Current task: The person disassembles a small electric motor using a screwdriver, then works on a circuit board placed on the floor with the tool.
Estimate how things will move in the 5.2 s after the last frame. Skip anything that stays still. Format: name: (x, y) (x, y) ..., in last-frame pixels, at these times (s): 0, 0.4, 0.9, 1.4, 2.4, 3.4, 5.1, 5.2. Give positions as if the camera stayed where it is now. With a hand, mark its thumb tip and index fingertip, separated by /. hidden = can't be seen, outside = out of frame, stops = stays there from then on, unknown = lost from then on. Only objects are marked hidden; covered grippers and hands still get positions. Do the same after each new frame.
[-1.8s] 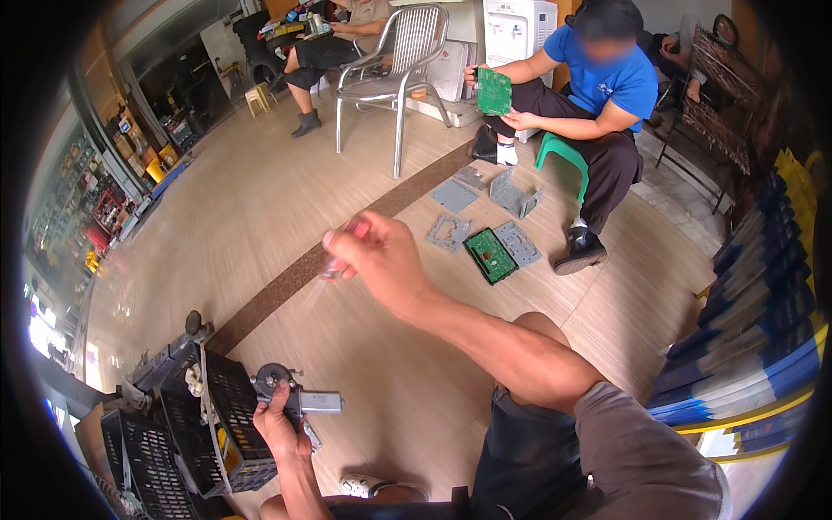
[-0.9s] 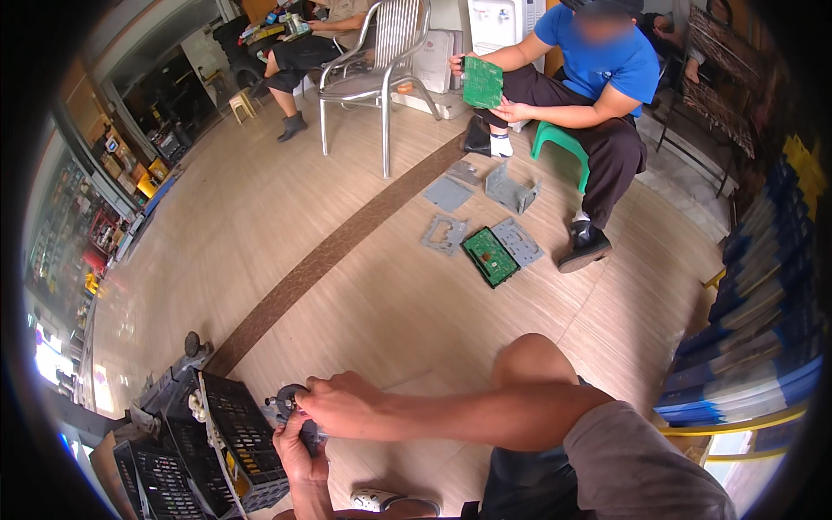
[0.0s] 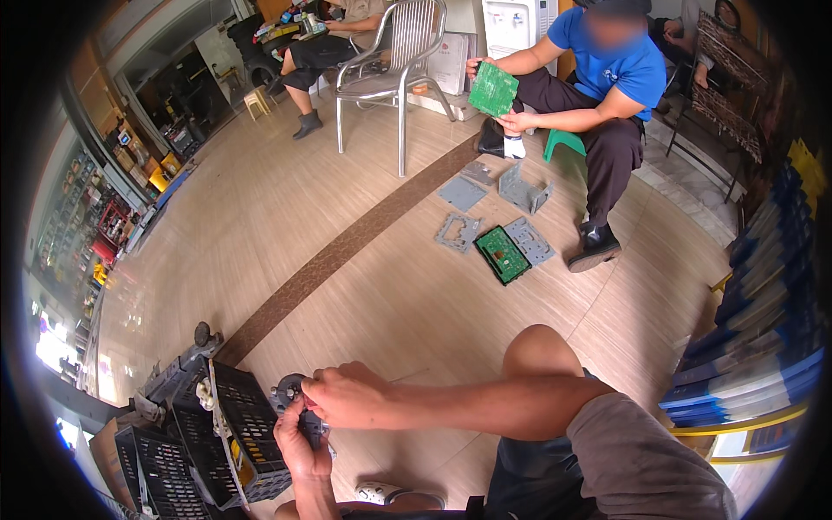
small black and silver electric motor: (294, 396) (294, 398) (293, 400) (292, 399) (292, 401) (252, 391) hidden hidden
red-handled screwdriver: (403, 378) (404, 378) (404, 382) (401, 382) (403, 383) (409, 400) (540, 283) (541, 283)
left hand: (296, 398)/(302, 396) (297, 400)/(301, 395) (292, 403)/(297, 397) (293, 399)/(299, 395) (292, 396)/(298, 391) (224, 403)/(244, 371) unknown
right hand: (311, 404)/(312, 391) (317, 404)/(322, 390) (312, 406)/(314, 393) (311, 400)/(313, 382) (310, 398)/(313, 380) (294, 425)/(293, 396) (543, 297)/(548, 289) (544, 299)/(549, 290)

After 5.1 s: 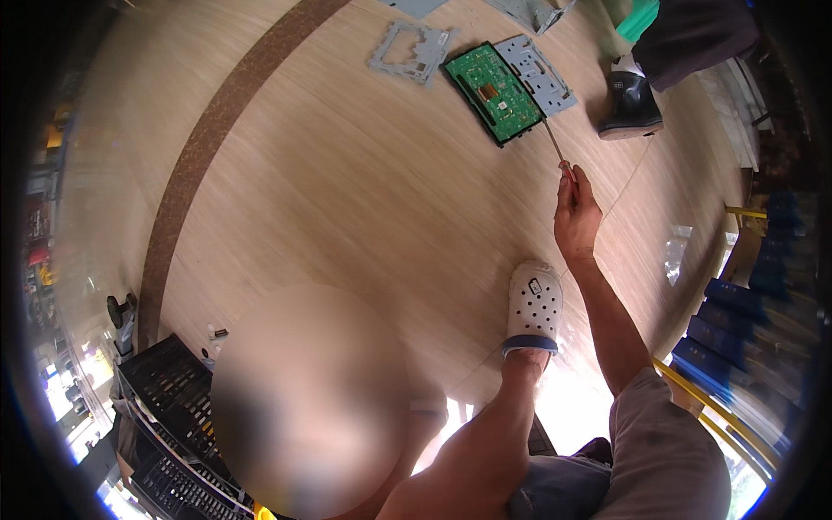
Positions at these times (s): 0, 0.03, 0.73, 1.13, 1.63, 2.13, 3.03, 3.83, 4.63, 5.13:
red-handled screwdriver: (559, 153) (559, 154) (551, 149) (548, 146) (552, 145) (551, 147) (547, 152) (545, 153) (492, 310) outside

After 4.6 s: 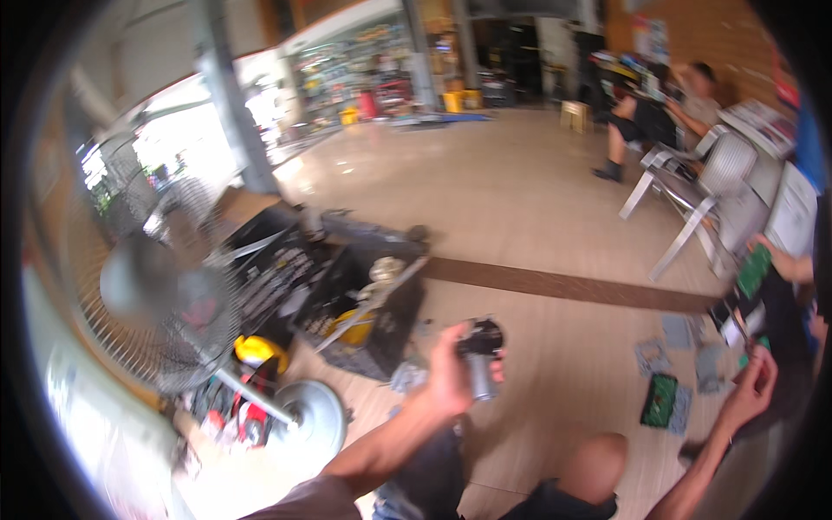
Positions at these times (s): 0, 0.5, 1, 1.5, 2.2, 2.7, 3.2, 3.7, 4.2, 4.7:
small black and silver electric motor: (480, 354) (518, 330) (513, 349) (513, 349) (529, 358) (527, 361) (533, 358) (534, 358) (534, 358) (519, 347)
red-handled screwdriver: (625, 405) (586, 352) (545, 362) (553, 361) (572, 365) (568, 366) (572, 368) (576, 369) (576, 366) (560, 352)
left hand: (461, 322)/(497, 336) (506, 299)/(537, 313) (502, 334)/(525, 343) (505, 340)/(521, 328) (528, 349)/(542, 338) (524, 353)/(538, 342) (528, 351)/(543, 339) (530, 353)/(545, 337) (531, 352)/(544, 335) (513, 343)/(527, 326)
right hand: (761, 354)/(760, 347) (563, 339)/(565, 337) (527, 352)/(531, 352) (530, 349)/(530, 359) (547, 357)/(546, 366) (543, 360)/(543, 367) (550, 358)/(549, 366) (551, 363)/(550, 368) (549, 360)/(548, 366) (536, 342)/(538, 359)

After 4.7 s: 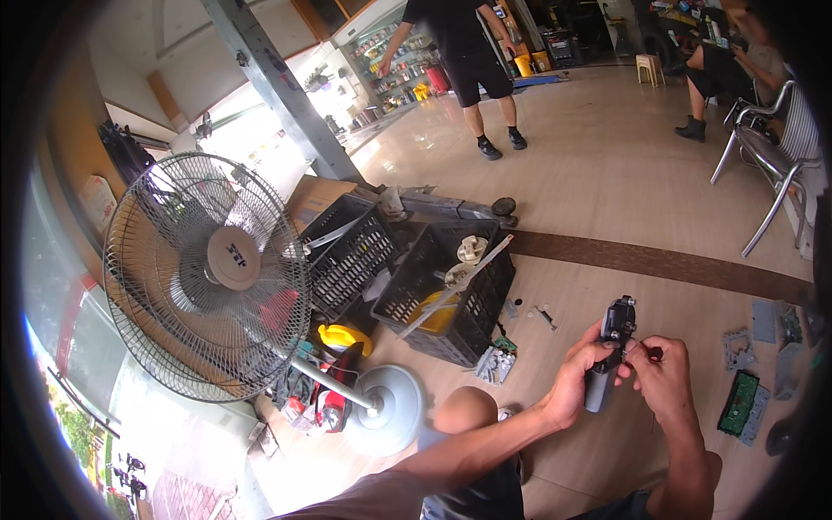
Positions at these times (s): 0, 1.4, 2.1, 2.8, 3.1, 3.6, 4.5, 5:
small black and silver electric motor: (611, 348) (626, 357) stops
red-handled screwdriver: (654, 355) (659, 374) (670, 375) (676, 377) (670, 377) (666, 375) (668, 385) (669, 383)
left hand: (605, 345)/(622, 323) (612, 356)/(635, 339) (619, 356)/(639, 341) (623, 354)/(645, 332) (617, 353)/(641, 339) (608, 352)/(639, 337) (599, 336)/(636, 336) (602, 339)/(642, 333)
right hand: (629, 342)/(630, 362) (642, 358)/(633, 371) (641, 372)/(642, 362) (649, 364)/(648, 368) (643, 362)/(639, 372) (646, 360)/(640, 373) (646, 366)/(647, 359) (648, 366)/(647, 372)

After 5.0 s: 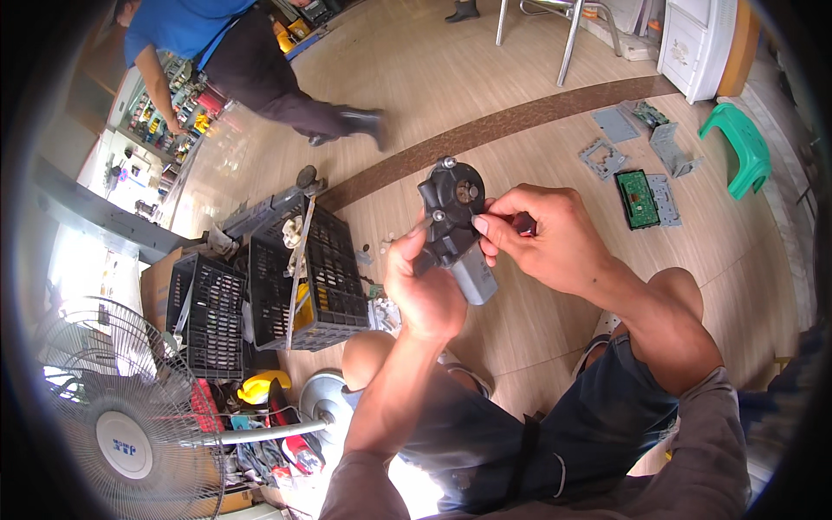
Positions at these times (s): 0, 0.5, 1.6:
red-handled screwdriver: (524, 224) (548, 192) (516, 178)
left hand: (409, 229)/(457, 197) (453, 240)/(466, 184) (440, 239)/(464, 199)
right hand: (485, 222)/(491, 228) (499, 176)/(500, 184) (487, 171)/(490, 189)

